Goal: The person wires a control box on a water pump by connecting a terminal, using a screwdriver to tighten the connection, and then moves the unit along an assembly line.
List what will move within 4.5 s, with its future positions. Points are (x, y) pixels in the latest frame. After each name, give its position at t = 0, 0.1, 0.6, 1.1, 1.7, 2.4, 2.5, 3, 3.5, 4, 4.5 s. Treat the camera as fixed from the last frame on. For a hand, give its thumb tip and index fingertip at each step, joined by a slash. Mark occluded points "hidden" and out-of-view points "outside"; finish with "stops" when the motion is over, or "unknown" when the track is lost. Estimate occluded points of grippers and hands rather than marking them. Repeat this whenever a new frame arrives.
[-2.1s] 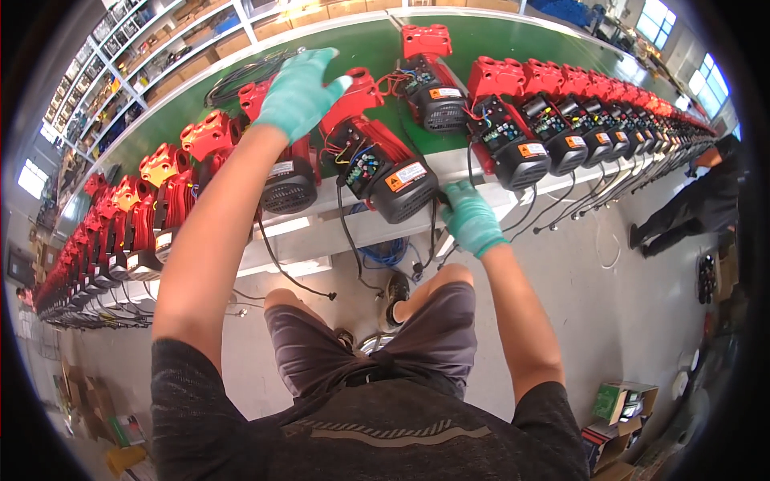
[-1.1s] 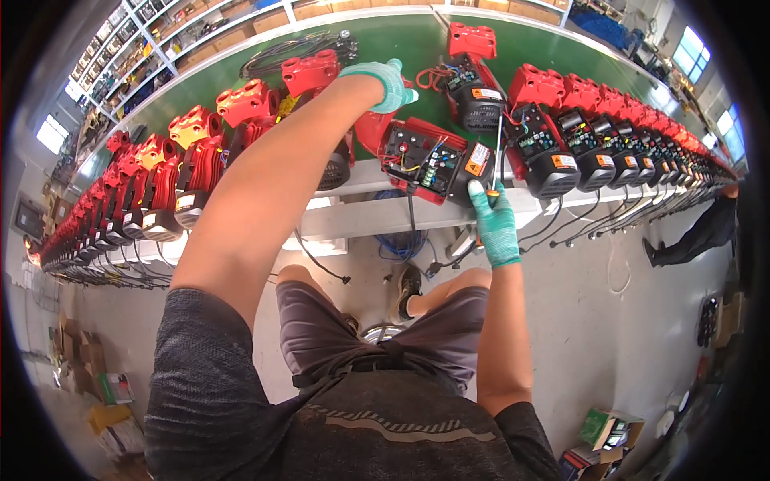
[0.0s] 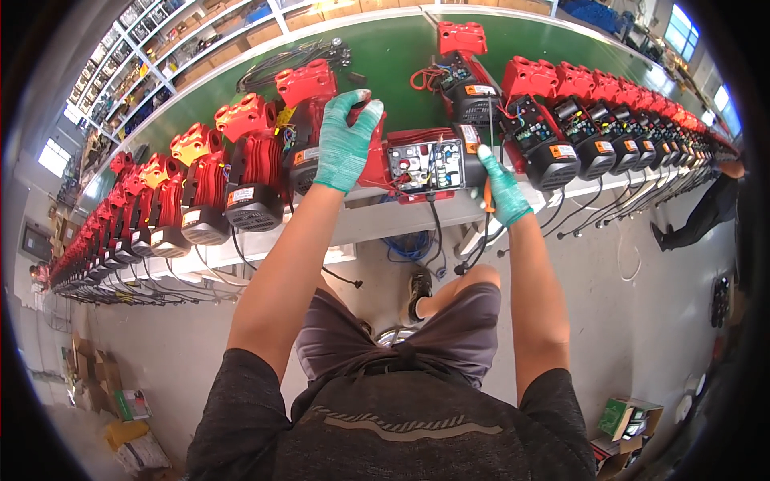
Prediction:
orange and dark green screwdriver: (490, 178) (490, 179) (520, 197) (494, 254) (518, 253) (513, 165) (474, 146) (472, 169) (438, 172) (432, 196) (440, 168)
left hand: (376, 107)/(367, 95) (376, 108)/(368, 97) (419, 189)/(425, 169) (406, 333)/(407, 330) (455, 372)/(457, 376) (444, 253)/(446, 243) (426, 206)/(423, 188) (435, 158)/(436, 143) (404, 166)/(408, 157) (413, 174)/(415, 170) (414, 178)/(413, 174)
right hand: (480, 145)/(470, 167) (481, 147)/(469, 169) (496, 199)/(496, 188) (464, 258)/(461, 249) (480, 263)/(475, 262) (485, 183)/(479, 160) (466, 159)/(449, 130) (475, 173)/(465, 164) (439, 197)/(446, 191) (435, 210)/(438, 205) (437, 187)/(444, 166)

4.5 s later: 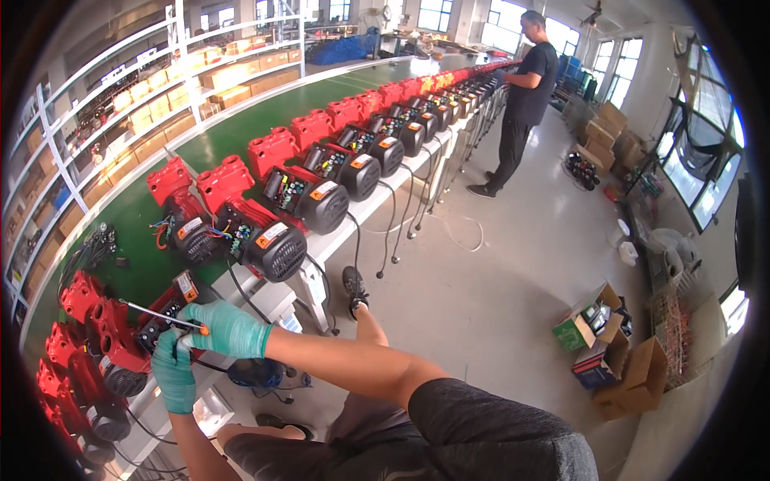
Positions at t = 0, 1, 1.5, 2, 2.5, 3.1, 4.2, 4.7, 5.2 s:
orange and dark green screwdriver: (183, 323) (171, 329) (257, 284) (237, 289) hidden hidden hidden hidden (223, 291)
left hand: (182, 338)/(181, 334) (184, 347)/(186, 344) (192, 331)/(188, 321) (189, 329)/(187, 317) (192, 330)/(190, 321) (192, 330)/(191, 320) (198, 336)/(184, 312) (194, 335)/(190, 323) (181, 344)/(183, 339)
right hand: (189, 341)/(186, 318) (186, 347)/(193, 338) (276, 294)/(261, 268) (242, 291)/(228, 281) (204, 322)/(195, 311) (202, 324)/(190, 303) (215, 324)/(204, 321) (207, 329)/(183, 307) (187, 332)/(192, 337)

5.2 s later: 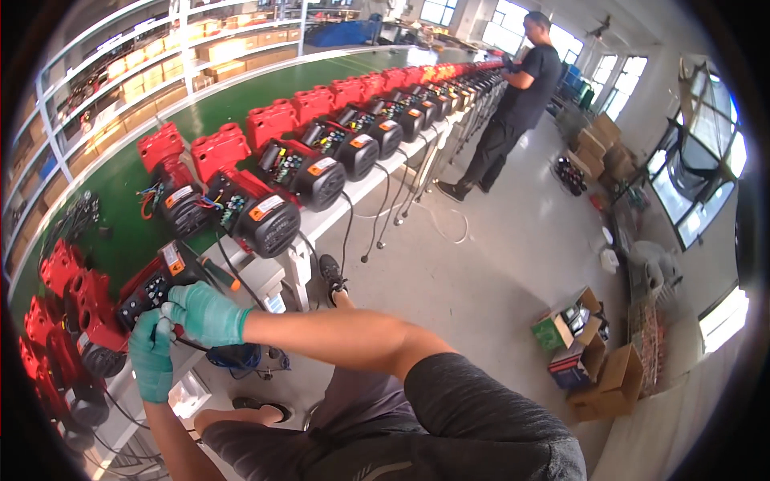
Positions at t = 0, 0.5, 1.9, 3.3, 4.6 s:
left hand: (164, 321)/(166, 315) (159, 318)/(163, 311) (179, 311)/(180, 304) (165, 322)/(165, 317) (178, 307)/(176, 297)
right hand: (171, 308)/(177, 314) (180, 316)/(168, 307) (188, 298)/(198, 320) (191, 323)/(183, 317) (191, 303)/(178, 287)

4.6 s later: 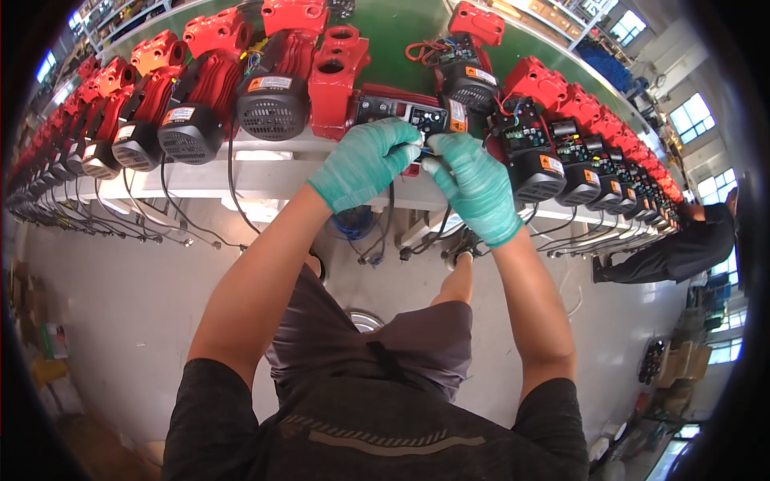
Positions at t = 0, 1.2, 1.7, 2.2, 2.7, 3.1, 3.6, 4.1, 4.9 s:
orange and dark green screwdriver: hidden (502, 172) (570, 197) (502, 214) (489, 208) (484, 206) (483, 204) (439, 188) (446, 183)
left hand: (413, 151)/(419, 142) (389, 139)/(393, 125) (402, 139)/(407, 124) (399, 139)/(404, 123) (399, 140)/(406, 124) (400, 141)/(404, 125) (402, 141)/(404, 126) (400, 140)/(405, 122) (400, 148)/(404, 134)
right hand: (435, 162)/(441, 140) (512, 188)/(523, 170) (581, 267)/(613, 249) (531, 262)/(563, 250) (515, 252)/(546, 241) (515, 251)/(547, 242) (514, 248)/(544, 241) (463, 233)/(477, 203) (477, 242)/(481, 197)

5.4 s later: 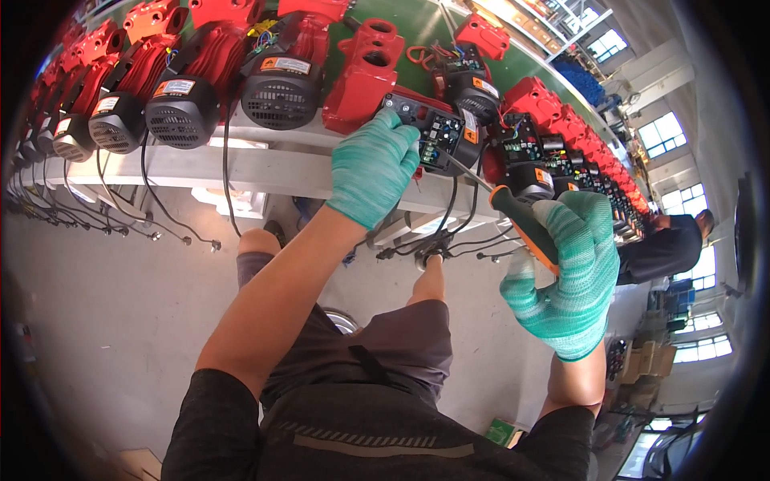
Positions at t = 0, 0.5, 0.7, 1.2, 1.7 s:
right hand: (503, 252)/(544, 205) (518, 239)/(542, 210) (525, 244)/(548, 208) (496, 251)/(532, 214) (499, 251)/(522, 220)

